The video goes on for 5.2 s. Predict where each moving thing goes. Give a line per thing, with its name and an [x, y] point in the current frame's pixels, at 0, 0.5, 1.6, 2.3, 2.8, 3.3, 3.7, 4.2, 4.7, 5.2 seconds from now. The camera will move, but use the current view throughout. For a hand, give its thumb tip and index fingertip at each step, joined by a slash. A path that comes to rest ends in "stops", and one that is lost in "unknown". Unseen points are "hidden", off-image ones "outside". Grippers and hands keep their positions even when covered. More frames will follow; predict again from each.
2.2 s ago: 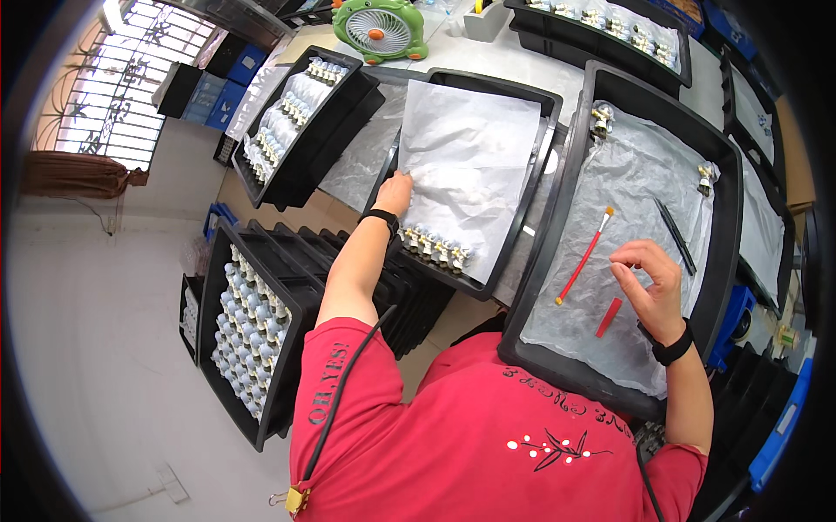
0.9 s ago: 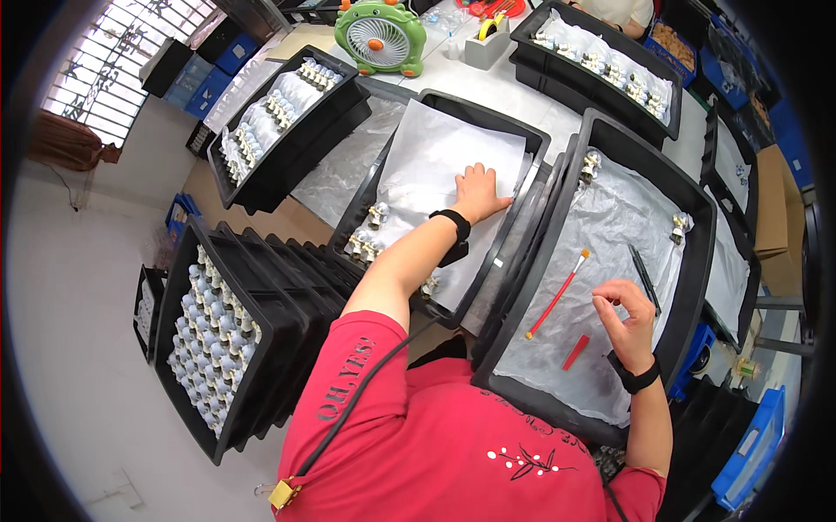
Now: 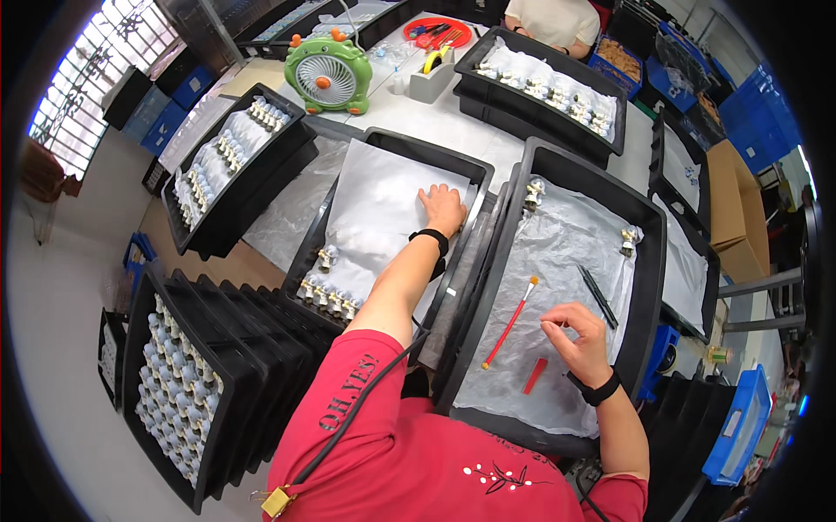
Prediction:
white tissue paper sheet: [392, 213] [393, 214] [413, 223] [414, 232] [401, 228] stops
left hand: [462, 207]/[452, 199] [466, 198]/[462, 197] [387, 159]/[386, 160] [401, 177]/[394, 160] [402, 206]/[380, 179] [434, 256]/[446, 224] [441, 256]/[448, 226] [436, 266]/[435, 240] [430, 278]/[437, 248] [490, 372]/[512, 363]
right hand: [549, 325]/[550, 319] [551, 324]/[552, 319] [549, 332]/[549, 326] [548, 331]/[548, 326] [549, 325]/[549, 321] [533, 326]/[534, 322] [541, 322]/[543, 318] [550, 320]/[551, 316] [541, 309]/[544, 305] [709, 358]/[708, 344]

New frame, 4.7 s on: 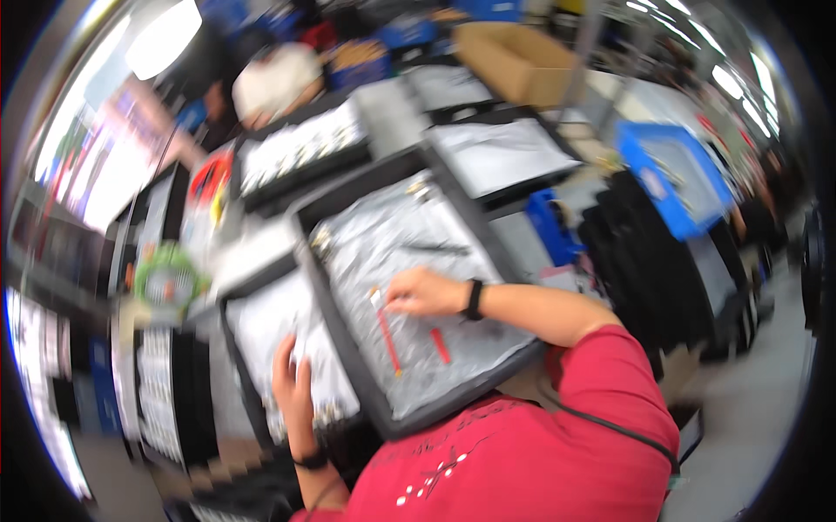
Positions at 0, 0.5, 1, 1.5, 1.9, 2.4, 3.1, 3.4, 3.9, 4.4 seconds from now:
small white-haired figurine: hidden [673, 159] [645, 149] [652, 143] [687, 186] [651, 226] [626, 275] [610, 284] [606, 285] [605, 299]
left hand: [308, 360]/[296, 339] [397, 380]/[399, 361] [417, 392]/[411, 358] [537, 367]/[539, 325] [608, 301]/[615, 259] [625, 281]/[619, 236] [593, 267]/[585, 258] [576, 280]/[578, 268] [573, 285]/[577, 273] [595, 280]/[598, 274]
right hand: [393, 306]/[396, 301] [517, 197]/[509, 189] [641, 160]/[632, 135] [647, 163]/[631, 131] [664, 207]/[655, 146] [642, 253]/[620, 196] [620, 299]/[591, 258] [613, 313]/[573, 270] [611, 309]/[572, 273] [616, 306]/[575, 270]

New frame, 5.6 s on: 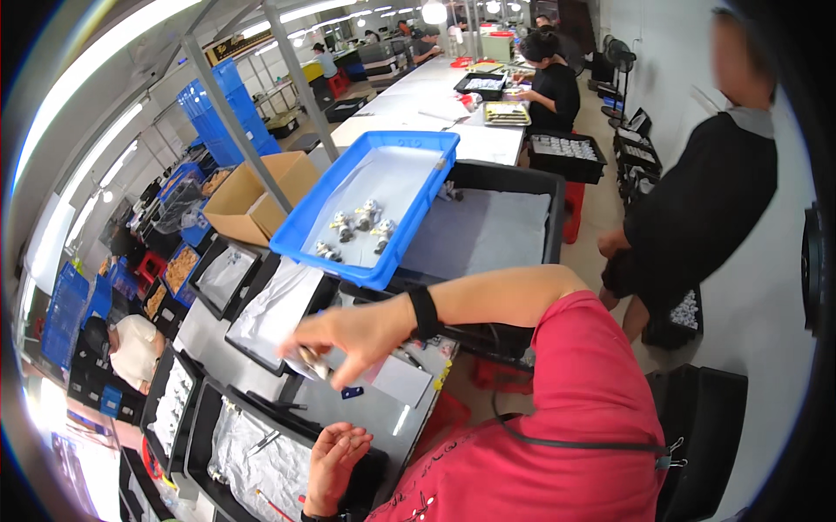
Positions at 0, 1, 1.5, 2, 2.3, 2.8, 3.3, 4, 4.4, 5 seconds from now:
small white-haired figurine: [311, 358] [456, 114] [558, 147] [581, 242] [585, 227] [583, 222] [586, 219] [590, 224] [595, 221] [593, 180]
left hand: [344, 439]/[345, 428] [345, 437]/[347, 426] [423, 464]/[425, 439] [587, 264]/[557, 230] [586, 234]/[565, 215] [585, 225]/[575, 205] [590, 223]/[581, 205] [592, 226]/[583, 210] [596, 222]/[586, 208] [607, 217]/[591, 204]
right hand: [344, 381]/[284, 347] [456, 130]/[460, 93] [562, 169]/[561, 138] [583, 255]/[583, 228] [589, 239]/[585, 218] [592, 229]/[584, 217] [594, 223]/[585, 216] [597, 228]/[587, 222] [607, 231]/[600, 221] [598, 274]/[593, 256]

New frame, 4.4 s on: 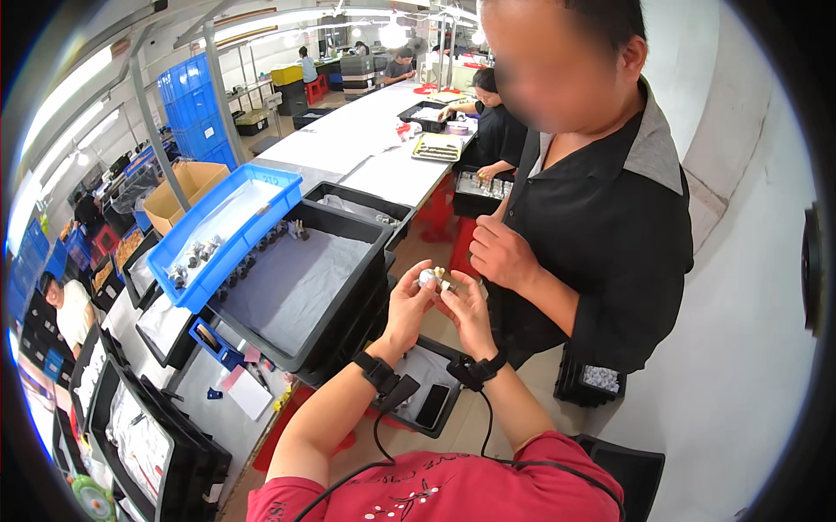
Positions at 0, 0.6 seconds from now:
small white-haired figurine: [435, 279] [442, 232]
right hand: [451, 293]/[450, 279] [436, 337]/[444, 316]

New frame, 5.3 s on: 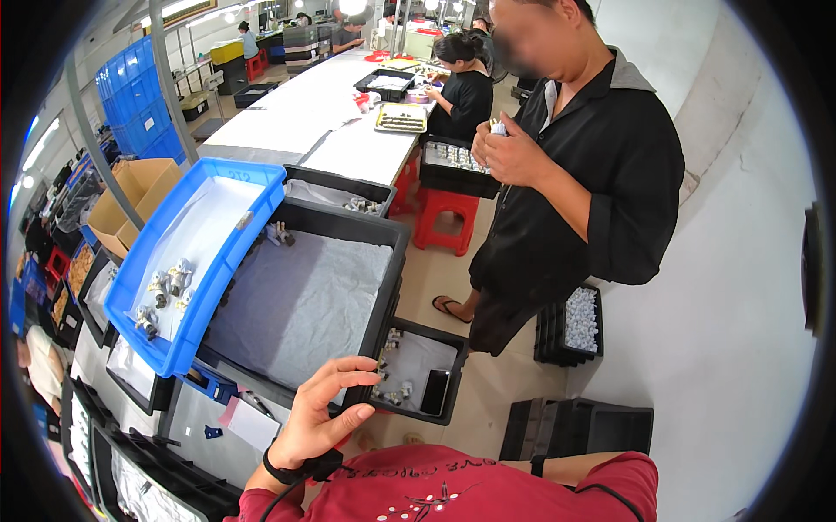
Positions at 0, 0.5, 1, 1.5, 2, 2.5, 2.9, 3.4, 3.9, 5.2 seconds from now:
small white-haired figurine: [498, 129] [498, 129] [498, 129] [498, 129] [498, 129] [498, 129] [498, 129] [498, 129] [498, 129] [309, 335]

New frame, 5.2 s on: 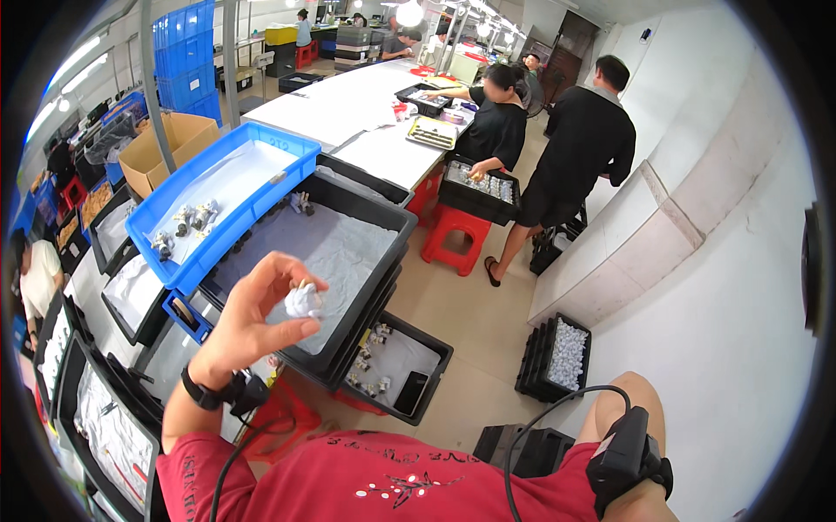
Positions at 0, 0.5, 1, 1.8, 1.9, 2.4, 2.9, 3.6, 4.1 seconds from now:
small white-haired figurine: [306, 301] [297, 307] [321, 293] [298, 289] [309, 301] [236, 447] [165, 499] [150, 459] [146, 444]
left hand: [314, 322]/[303, 281] [296, 297]/[300, 285] [316, 286]/[322, 281] [302, 279]/[305, 259] [295, 303]/[295, 275] [234, 464]/[216, 420] [162, 521]/[143, 485] [143, 474]/[130, 445] [137, 453]/[124, 435]

